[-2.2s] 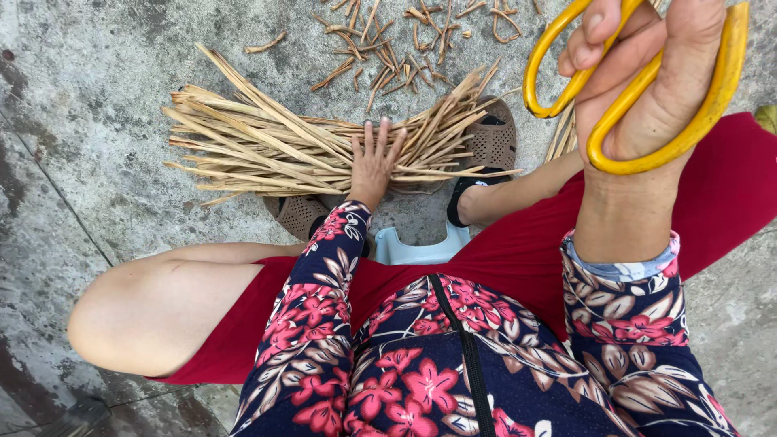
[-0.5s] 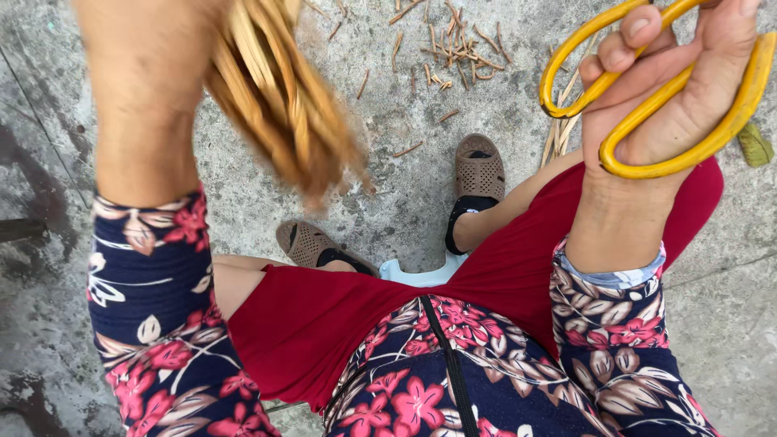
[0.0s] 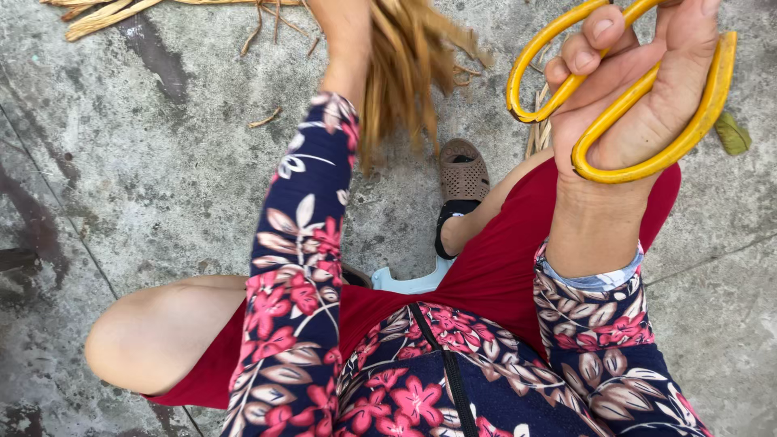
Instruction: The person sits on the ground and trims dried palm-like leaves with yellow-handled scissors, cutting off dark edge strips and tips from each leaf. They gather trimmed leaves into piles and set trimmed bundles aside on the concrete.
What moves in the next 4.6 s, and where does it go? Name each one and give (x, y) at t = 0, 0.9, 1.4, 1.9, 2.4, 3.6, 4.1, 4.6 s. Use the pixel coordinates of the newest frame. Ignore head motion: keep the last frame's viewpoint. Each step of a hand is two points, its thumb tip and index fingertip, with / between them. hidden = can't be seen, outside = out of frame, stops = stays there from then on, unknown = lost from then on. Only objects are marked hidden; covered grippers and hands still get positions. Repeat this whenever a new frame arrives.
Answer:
yellow-handled scissors: (625, 73) (584, 36) (554, 49) outside outside (382, 30) (337, 72) (336, 62)
large bundle of dried leaves: (401, 67) (276, 142) (235, 141) stops
handful of dried leaves: hidden hidden hidden (373, 110) (247, 10) (343, 44) (279, 71) (295, 73)
left hand: outside (281, 149)/(253, 160) (355, 162)/(350, 140) (362, 134)/(354, 124) (267, 22)/outside (376, 131)/(405, 131) (197, 37)/(237, 0) (230, 36)/outside
right hand: (700, 37)/(639, 14) outside outside/(550, 4) outside (404, 2)/outside (347, 52)/outside (320, 106)/(312, 43) (313, 98)/(315, 30)

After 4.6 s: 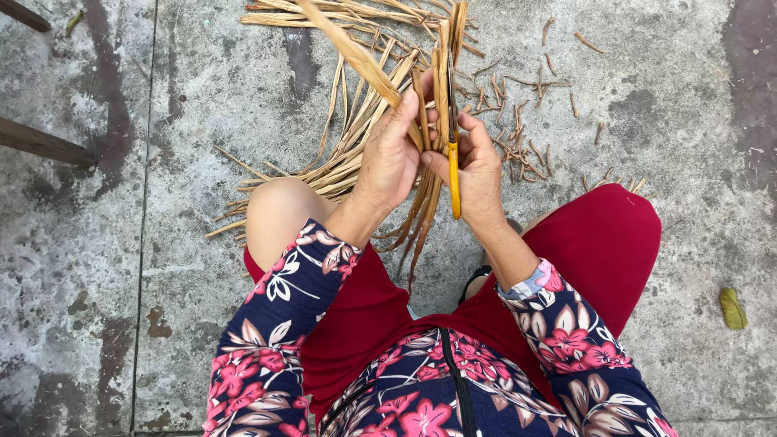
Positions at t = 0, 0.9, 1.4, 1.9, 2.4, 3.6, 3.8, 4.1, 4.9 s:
yellow-handled scissors: (453, 140) (417, 174) (388, 175) (504, 143) (524, 148) (484, 170) (485, 172) (487, 165) (455, 184)
handful of dried leaves: (425, 134) (400, 158) (369, 156) (390, 158) (423, 188) (422, 182) (414, 177) (413, 173) (385, 159)
left hand: (408, 93)/(433, 72) (406, 205)/(421, 170) (380, 162)/(385, 140) (408, 163)/(418, 142) (447, 199)/(451, 186) (451, 195)/(451, 178) (442, 187)/(445, 172) (441, 176)/(438, 165) (405, 140)/(405, 127)
right hand: (424, 156)/(448, 113) (396, 179)/(417, 136) (372, 190)/(387, 147) (472, 146)/(508, 101) (480, 158)/(517, 115) (445, 179)/(479, 130) (450, 180)/(480, 129) (453, 174)/(477, 131) (419, 203)/(449, 144)

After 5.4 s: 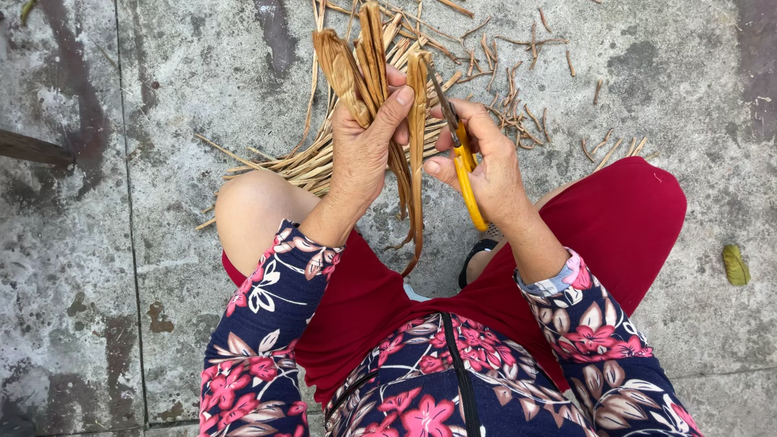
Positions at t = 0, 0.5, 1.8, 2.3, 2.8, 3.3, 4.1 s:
yellow-handled scissors: (458, 143) (453, 145) (444, 143) (449, 146) (450, 147) (449, 149) (515, 125)
handful of dried leaves: (382, 119) (384, 118) (386, 129) (392, 129) (391, 129) (394, 129) (419, 144)
left hand: (405, 96)/(404, 83) (401, 98)/(402, 87) (407, 110)/(404, 99) (426, 129)/(416, 100) (416, 119)/(415, 104) (419, 120)/(420, 106) (439, 135)/(448, 121)
right hand: (420, 165)/(439, 107) (412, 169)/(443, 101) (405, 173)/(442, 108) (411, 167)/(443, 110) (405, 176)/(446, 109) (408, 170)/(442, 113) (464, 127)/(503, 87)

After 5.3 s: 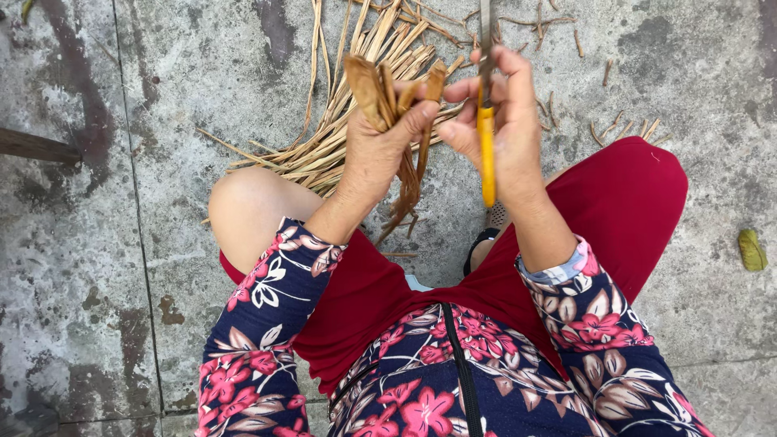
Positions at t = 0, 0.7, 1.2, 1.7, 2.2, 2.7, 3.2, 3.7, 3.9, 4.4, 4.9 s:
yellow-handled scissors: (486, 107) (441, 130) (446, 130) (495, 126) (474, 121) (508, 101) (446, 128) (440, 130) (440, 133) (490, 120) (468, 122)
handful of dried leaves: (398, 127) (381, 119) (389, 119) (406, 128) (418, 136) (407, 137) (383, 121) (384, 122) (384, 122) (403, 130) (416, 138)
left hand: (427, 109)/(425, 92) (401, 88)/(398, 79) (412, 88)/(414, 87) (427, 97)/(431, 83) (453, 137)/(447, 65) (437, 132)/(442, 110) (398, 89)/(396, 78) (405, 93)/(402, 86) (403, 94)/(402, 89) (422, 98)/(435, 90) (435, 156)/(437, 71)
right hand: (439, 127)/(482, 58) (399, 159)/(434, 92) (410, 152)/(429, 103) (445, 127)/(474, 93) (434, 123)/(463, 85) (463, 108)/(482, 70) (402, 157)/(437, 83) (398, 159)/(433, 94) (402, 158)/(429, 98) (444, 122)/(469, 87) (428, 130)/(455, 85)

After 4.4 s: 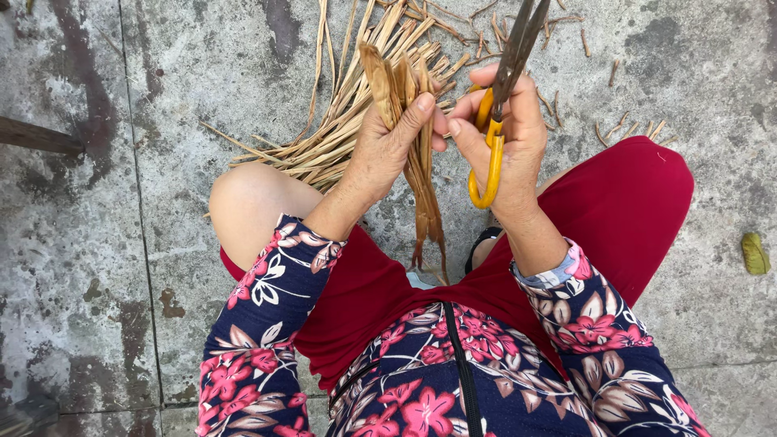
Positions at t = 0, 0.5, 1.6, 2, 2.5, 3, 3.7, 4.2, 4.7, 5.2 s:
yellow-handled scissors: (495, 119) (473, 120) (503, 105) (466, 123) (445, 132) (452, 131) (490, 106) (504, 102) (502, 109) (465, 123)
handful of dried leaves: (407, 127) (420, 136) (415, 138) (395, 129) (387, 128) (393, 128) (424, 131) (405, 130) (417, 135) (394, 132)
left hand: (427, 96)/(440, 88) (438, 155)/(442, 68) (452, 138)/(444, 114) (419, 99)/(412, 86) (409, 93)/(403, 85) (415, 97)/(410, 89) (449, 131)/(437, 94) (441, 121)/(430, 103) (449, 126)/(448, 111) (411, 92)/(407, 79)
right hand: (448, 120)/(475, 85) (432, 128)/(461, 83) (452, 115)/(485, 74) (420, 149)/(455, 80) (404, 161)/(438, 96) (417, 154)/(437, 108) (446, 120)/(468, 78) (461, 114)/(486, 71) (454, 113)/(492, 73) (415, 147)/(455, 77)

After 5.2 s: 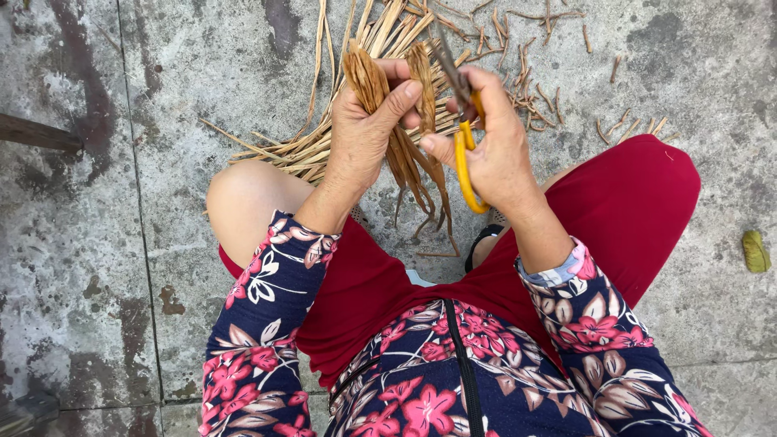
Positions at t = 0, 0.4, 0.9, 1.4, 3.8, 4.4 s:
yellow-handled scissors: (466, 119) (445, 123) (445, 127) (446, 123) (771, 304) (551, 368)
handful of dried leaves: (395, 127) (391, 123) (388, 122) (389, 128) hidden (568, 258)
left hand: (412, 88)/(408, 74) (405, 82)/(402, 80) (401, 79)/(399, 74) (408, 85)/(403, 84) (385, 129)/(392, 109) (402, 148)/(414, 131)
right hand: (416, 142)/(457, 72) (405, 154)/(443, 85) (408, 151)/(440, 95) (409, 150)/(443, 99) outside (564, 342)/(566, 346)

